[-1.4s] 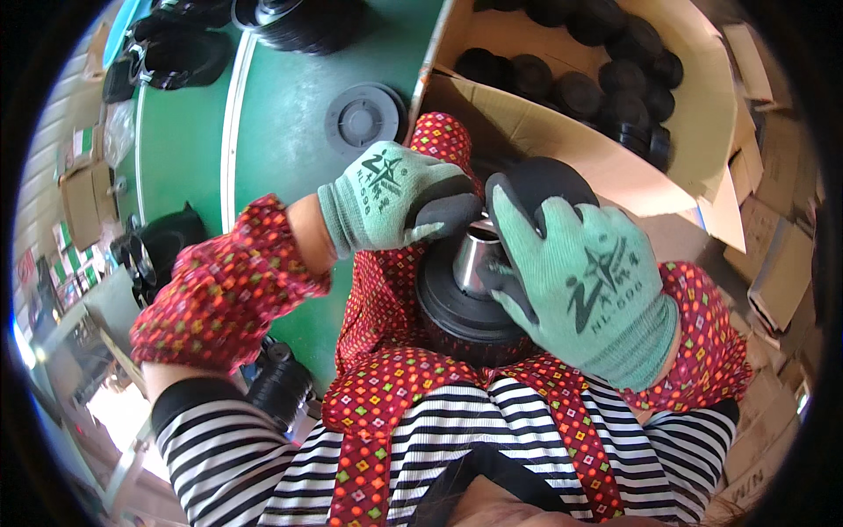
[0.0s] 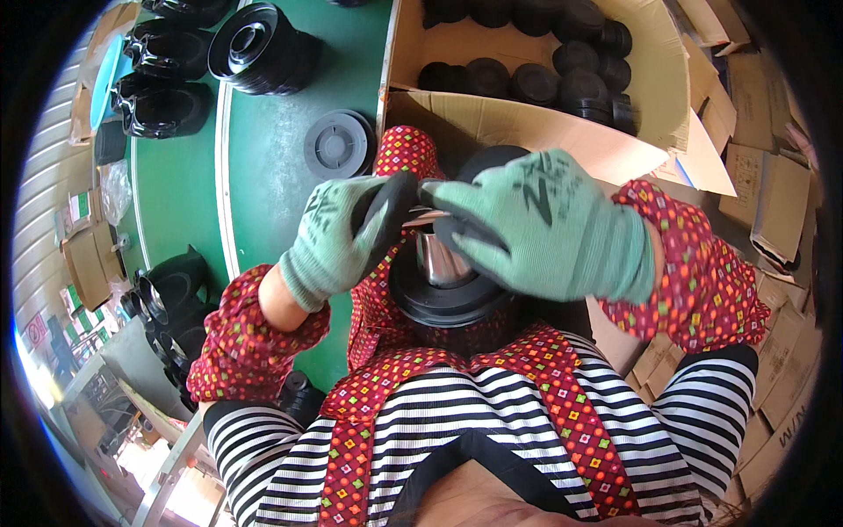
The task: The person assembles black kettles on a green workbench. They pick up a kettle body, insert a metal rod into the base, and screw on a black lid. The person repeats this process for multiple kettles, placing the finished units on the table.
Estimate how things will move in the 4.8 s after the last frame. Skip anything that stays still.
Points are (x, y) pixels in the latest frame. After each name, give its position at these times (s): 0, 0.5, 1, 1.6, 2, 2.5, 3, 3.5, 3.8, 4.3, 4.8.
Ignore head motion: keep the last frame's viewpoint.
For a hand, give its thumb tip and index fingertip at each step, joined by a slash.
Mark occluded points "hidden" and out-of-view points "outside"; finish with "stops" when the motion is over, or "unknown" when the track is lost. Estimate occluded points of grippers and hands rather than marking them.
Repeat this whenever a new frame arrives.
metal T-handle wrench: (437, 237) (428, 223) (478, 240) (459, 232) (446, 226) (429, 232) (456, 234) (422, 232) (462, 244) hidden hidden
round black base lid: (448, 281) (407, 277) (475, 297) (468, 289) (464, 285) (434, 275) (436, 275) (419, 281) (470, 284) hidden hidden
left hand: (404, 208)/(411, 190) (425, 172)/(439, 143) (451, 256)/(470, 202) (546, 327)/(550, 255) (324, 360)/(374, 341) (337, 228)/(364, 169) (458, 186)/(475, 166) (369, 245)/(393, 196) (418, 282)/(443, 213) (524, 331)/(552, 223) (495, 292)/(494, 151)
right hand: (458, 240)/(445, 197) (455, 271)/(436, 215) (384, 151)/(360, 148) (386, 245)/(337, 229) (457, 243)/(444, 192) (460, 268)/(482, 200) (485, 265)/(475, 186) (456, 213)/(435, 176) (454, 208)/(433, 183) (464, 233)/(443, 187) (440, 229)/(418, 193)

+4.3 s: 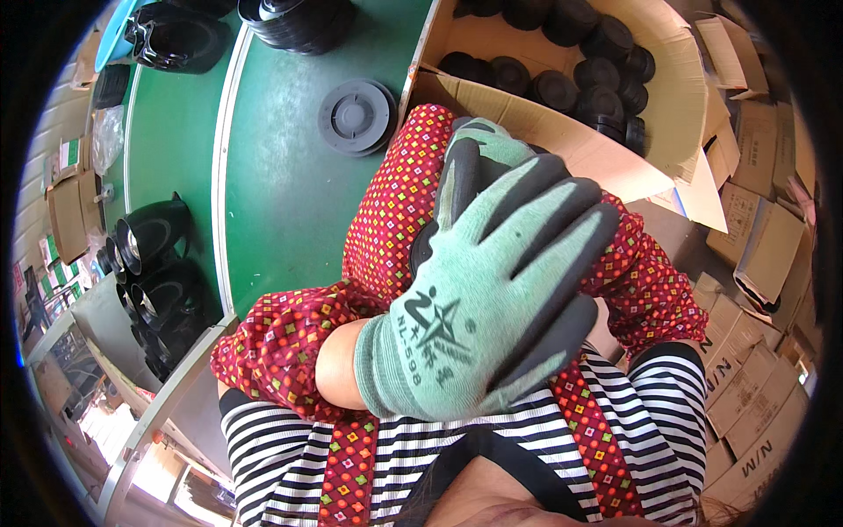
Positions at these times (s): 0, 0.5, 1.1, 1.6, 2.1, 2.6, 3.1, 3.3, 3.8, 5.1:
metal T-handle wrench: hidden hidden (466, 212) (439, 149) (291, 241) (278, 268) stops
glossy black kettle: (473, 296) (473, 296) (473, 296) (473, 296) (475, 306) (530, 248) (502, 264) (411, 277) (142, 131) (149, 65)
round black base lid: hidden hidden (465, 259) (466, 264) (470, 271) (627, 290) hidden hidden hidden hidden
left hand: (558, 326)/(600, 223) (558, 281)/(570, 142) (452, 166)/(469, 141) (362, 135)/(369, 124) (284, 266)/(274, 262) (478, 341)/(373, 237) (501, 388)/(293, 254) (418, 376)/(235, 286) (141, 118)/(107, 139) (179, 220)/(157, 219)
right hand: (488, 221)/(474, 171) (463, 213)/(447, 172) (486, 233)/(493, 155) (542, 207)/(524, 117) (461, 275)/(430, 211) (599, 177)/(575, 134) (616, 208)/(543, 142) (417, 254)/(422, 151) (395, 174)/(381, 148) (316, 187)/(307, 147)

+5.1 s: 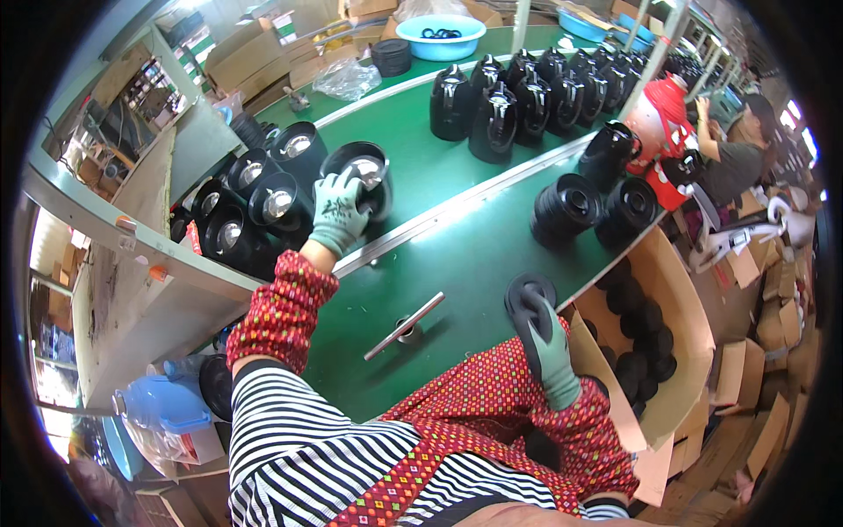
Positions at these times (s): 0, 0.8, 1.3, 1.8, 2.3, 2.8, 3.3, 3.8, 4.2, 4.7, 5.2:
glossy black kettle: (358, 182) (515, 398) (452, 367) (500, 365) (531, 386) (541, 401) (553, 403) (561, 405) (546, 405) (561, 400) (568, 421)
round black base lid: (529, 299) (529, 299) (523, 299) (571, 362) (594, 395) (584, 420) (591, 420) (603, 428) (582, 431) (599, 419) (592, 415)
left hand: (368, 210)/(361, 187) (483, 395)/(498, 331) (456, 376)/(468, 339) (462, 370)/(474, 349) (484, 386)/(492, 364) (498, 386)/(508, 340) (508, 390)/(514, 342) (498, 377)/(509, 343) (515, 374)/(520, 355) (513, 368)/(520, 341) (524, 435)/(559, 422)
right hand: (517, 316)/(523, 292) (562, 410)/(544, 384) (505, 320)/(515, 274) (589, 377)/(584, 323) (598, 425)/(605, 360) (619, 393)/(588, 367) (614, 410)/(597, 368) (623, 433)/(624, 384) (602, 417)/(586, 377) (620, 410)/(620, 374) (605, 377)/(597, 366)

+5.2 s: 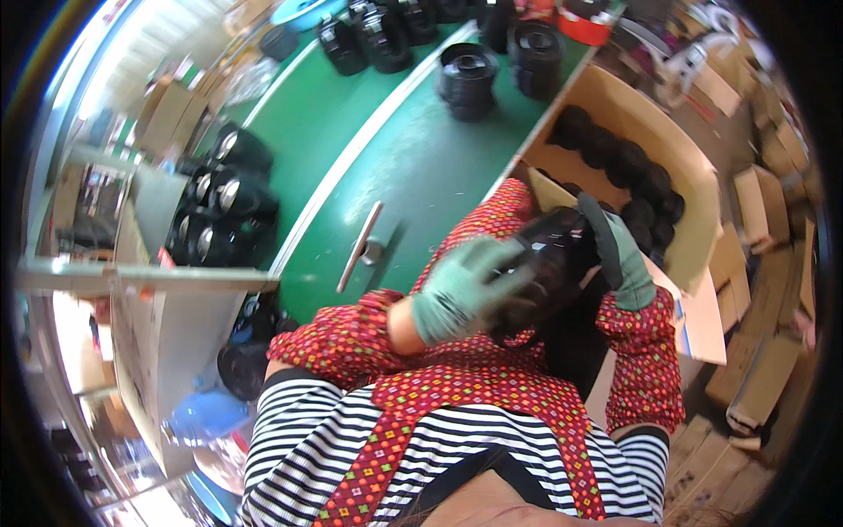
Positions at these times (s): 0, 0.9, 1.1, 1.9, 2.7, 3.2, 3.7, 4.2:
metal T-handle wrench: (364, 249) (440, 203) (531, 197) hidden (542, 222) (423, 215) (437, 211) (437, 211)
glossy black kettle: (543, 270) (540, 259) (551, 246) (551, 246) (551, 246) (526, 259) (397, 131) (296, 94)
round black base lid: (568, 251) (540, 242) (549, 236) hidden (520, 256) (537, 239) (450, 140) hidden
left hand: (501, 303)/(525, 271) (407, 236)/(413, 190) (501, 214)/(513, 163) (618, 278)/(623, 208) (532, 213)/(541, 208) (409, 242)/(400, 211) (350, 187)/(357, 177) (273, 112)/(273, 97)
right hand: (576, 213)/(567, 208) (554, 242)/(546, 214) (529, 195)/(514, 169) (542, 233)/(539, 204) (549, 251)/(562, 200) (539, 264)/(557, 230) (488, 157)/(475, 150) (636, 211)/(629, 207)

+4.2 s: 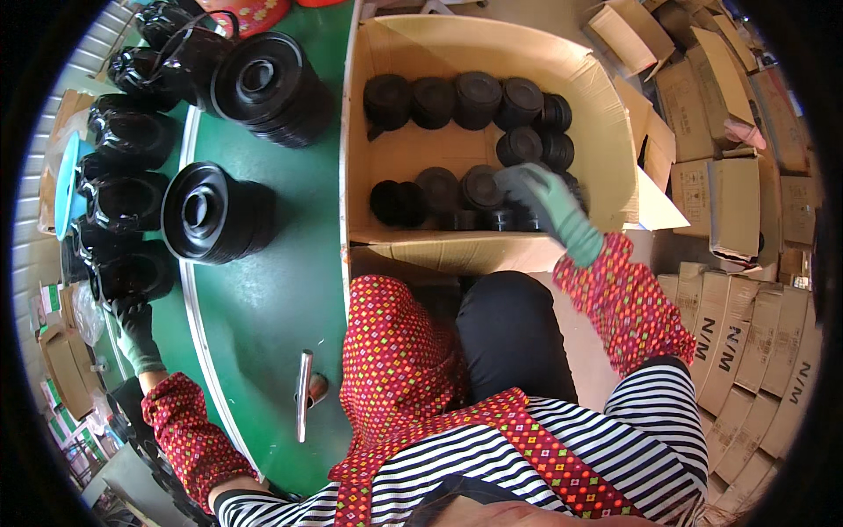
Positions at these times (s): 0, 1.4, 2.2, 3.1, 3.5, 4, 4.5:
glossy black kettle: (136, 273) hidden hidden hidden hidden (149, 215) (149, 215)
stack of round black lids: (482, 191) (488, 183) (411, 204) (428, 153) (299, 220) (280, 260) (275, 275)
left hand: (134, 305)/(124, 289) (501, 233)/(499, 192) (433, 233)/(411, 199) (451, 199)/(421, 143) (324, 283)/(287, 205) (297, 304)/(238, 258) (135, 330)/(131, 328)
right hand: (511, 181)/(501, 175) (478, 177)/(463, 169) (410, 192)/(418, 198) (449, 137)/(431, 143) (351, 156)/(323, 167) (346, 187)/(344, 177) (408, 227)/(402, 222)

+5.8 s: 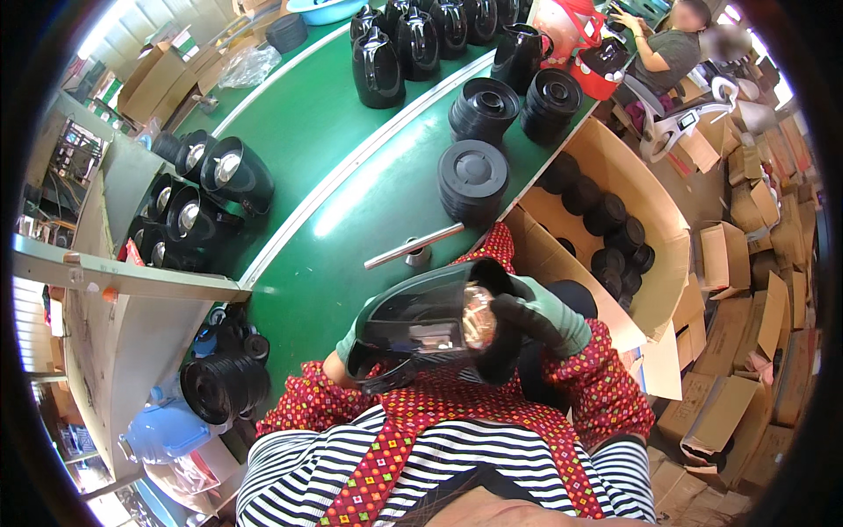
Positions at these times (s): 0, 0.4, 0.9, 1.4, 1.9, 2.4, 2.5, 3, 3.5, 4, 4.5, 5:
metal T-handle wrench: (415, 249) (415, 249) (415, 249) (415, 249) (415, 249) (415, 249) (415, 249) (415, 249) (415, 249) (415, 249) (413, 244) (520, 257)
glossy black kettle: (428, 327) (392, 306) (449, 303) (494, 322) (509, 341) (505, 321) (508, 322) (514, 312) (508, 321) (530, 318) (524, 350) (554, 319)
round black base lid: (473, 170) (471, 168) (515, 292) (564, 321) (575, 344) (574, 335) (572, 332) (581, 327) (583, 334) (581, 303) (533, 306) (557, 300)
left hand: (423, 327)/(441, 287) (411, 314)/(427, 280) (429, 310)/(451, 290) (441, 309)/(438, 274) (453, 330)/(454, 284) (451, 316)/(448, 275) (456, 313)/(451, 270) (454, 304)/(468, 266) (462, 293)/(476, 271) (481, 318)/(494, 285) (389, 271)/(389, 217) (476, 289)/(506, 239)
right hand: (487, 305)/(464, 280) (455, 196)/(456, 143) (515, 326)/(525, 244) (569, 293)/(534, 277) (592, 286)/(532, 277) (599, 310)/(565, 267) (605, 322)/(573, 268) (579, 323)/(563, 276) (562, 367)/(580, 290) (579, 295)/(577, 266) (541, 304)/(545, 298) (549, 272)/(546, 231)

